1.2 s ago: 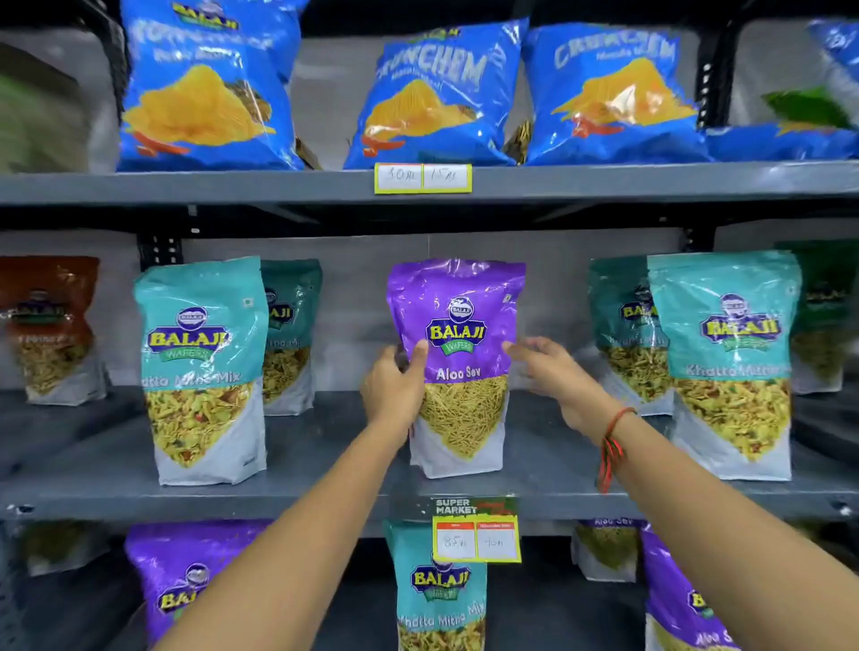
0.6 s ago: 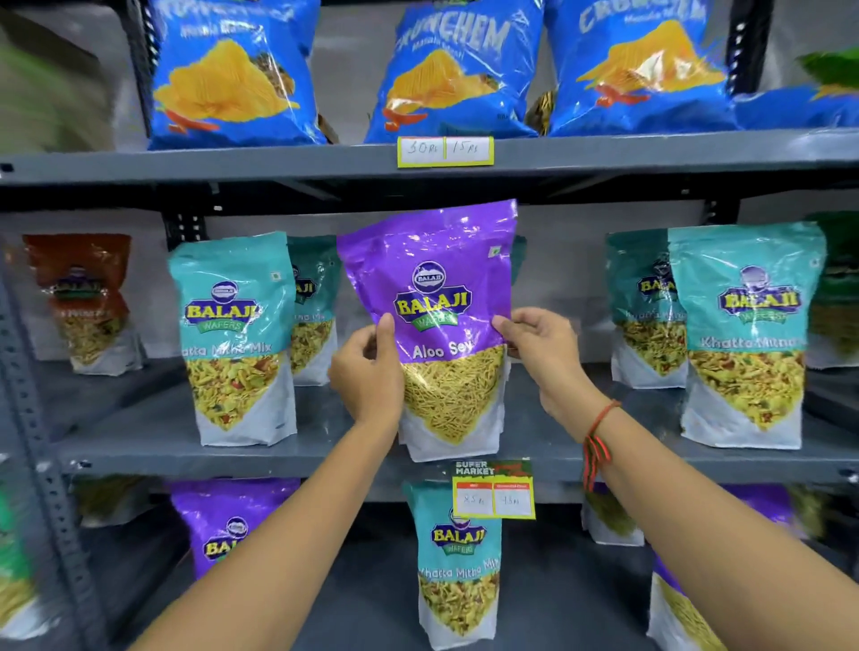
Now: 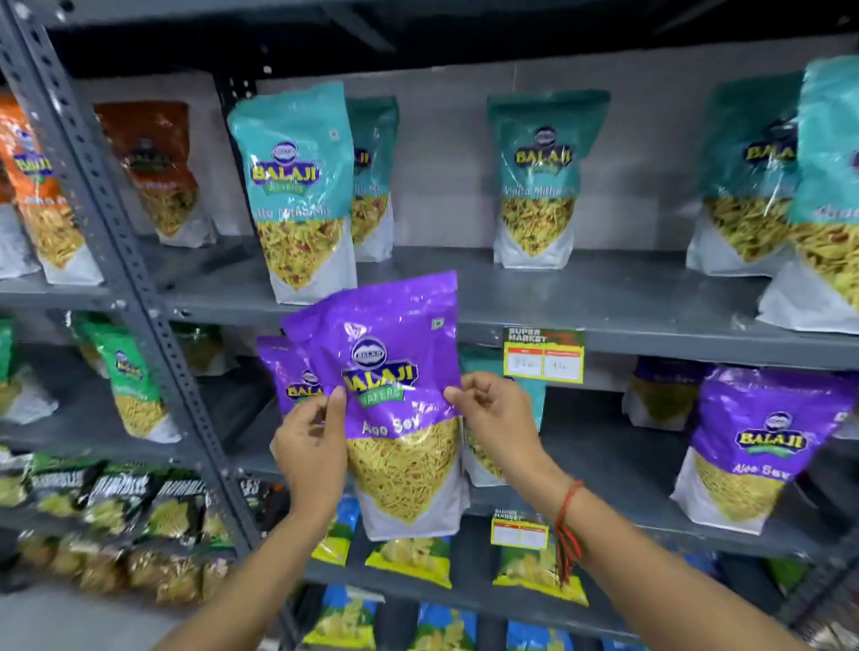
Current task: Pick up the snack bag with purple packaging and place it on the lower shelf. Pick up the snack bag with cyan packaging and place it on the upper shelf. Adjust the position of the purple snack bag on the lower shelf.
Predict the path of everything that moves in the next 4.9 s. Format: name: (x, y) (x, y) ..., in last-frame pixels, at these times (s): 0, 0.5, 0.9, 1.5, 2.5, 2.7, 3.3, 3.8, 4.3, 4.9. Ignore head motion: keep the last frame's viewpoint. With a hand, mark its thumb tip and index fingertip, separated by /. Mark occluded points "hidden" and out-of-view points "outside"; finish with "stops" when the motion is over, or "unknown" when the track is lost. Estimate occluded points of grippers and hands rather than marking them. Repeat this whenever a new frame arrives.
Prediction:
purple Aloo Sev snack bag: (392, 409) (412, 394) (409, 407) stops
cyan Khatta Mitha snack bag: (499, 409) (499, 409) (499, 409) (503, 414) (527, 511) (527, 444) (523, 220) (517, 224) (533, 224) (551, 219)
left hand: (336, 391)/(344, 409) (372, 397)/(372, 412) (374, 408)/(375, 426) (497, 414)/(473, 412) (481, 485)/(488, 512) (468, 404)/(472, 439) (476, 171)/(492, 193) (495, 239)/(476, 214) (513, 296)/(494, 277) (511, 263)/(481, 242)
right hand: (444, 392)/(449, 406) (444, 408)/(458, 418) (445, 420)/(453, 437) (545, 415)/(554, 417) (573, 480)/(591, 513) (585, 410)/(603, 444) (575, 182)/(585, 208) (549, 247)/(562, 230) (546, 296)/(555, 270) (569, 247)/(618, 215)

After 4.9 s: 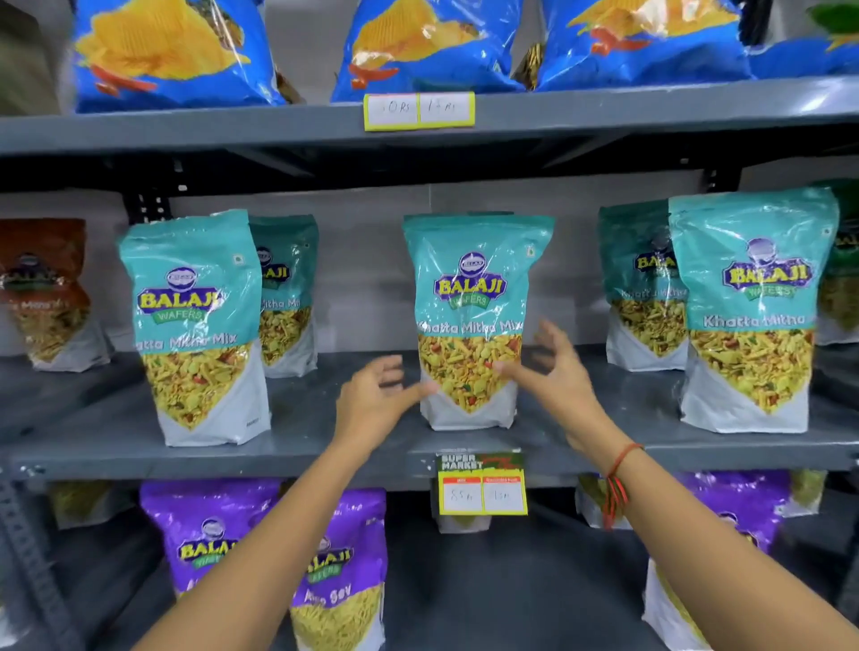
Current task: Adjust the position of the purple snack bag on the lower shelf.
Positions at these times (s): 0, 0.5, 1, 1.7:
purple Aloo Sev snack bag: (338, 577) (326, 585) (334, 578) (460, 561)
left hand: (434, 384)/(404, 359) (277, 553)/(275, 575) outside/(311, 634) (451, 627)/(427, 607)
right hand: (492, 365)/(537, 326) (351, 585)/(357, 548) outside/(372, 617) (487, 636)/(492, 594)

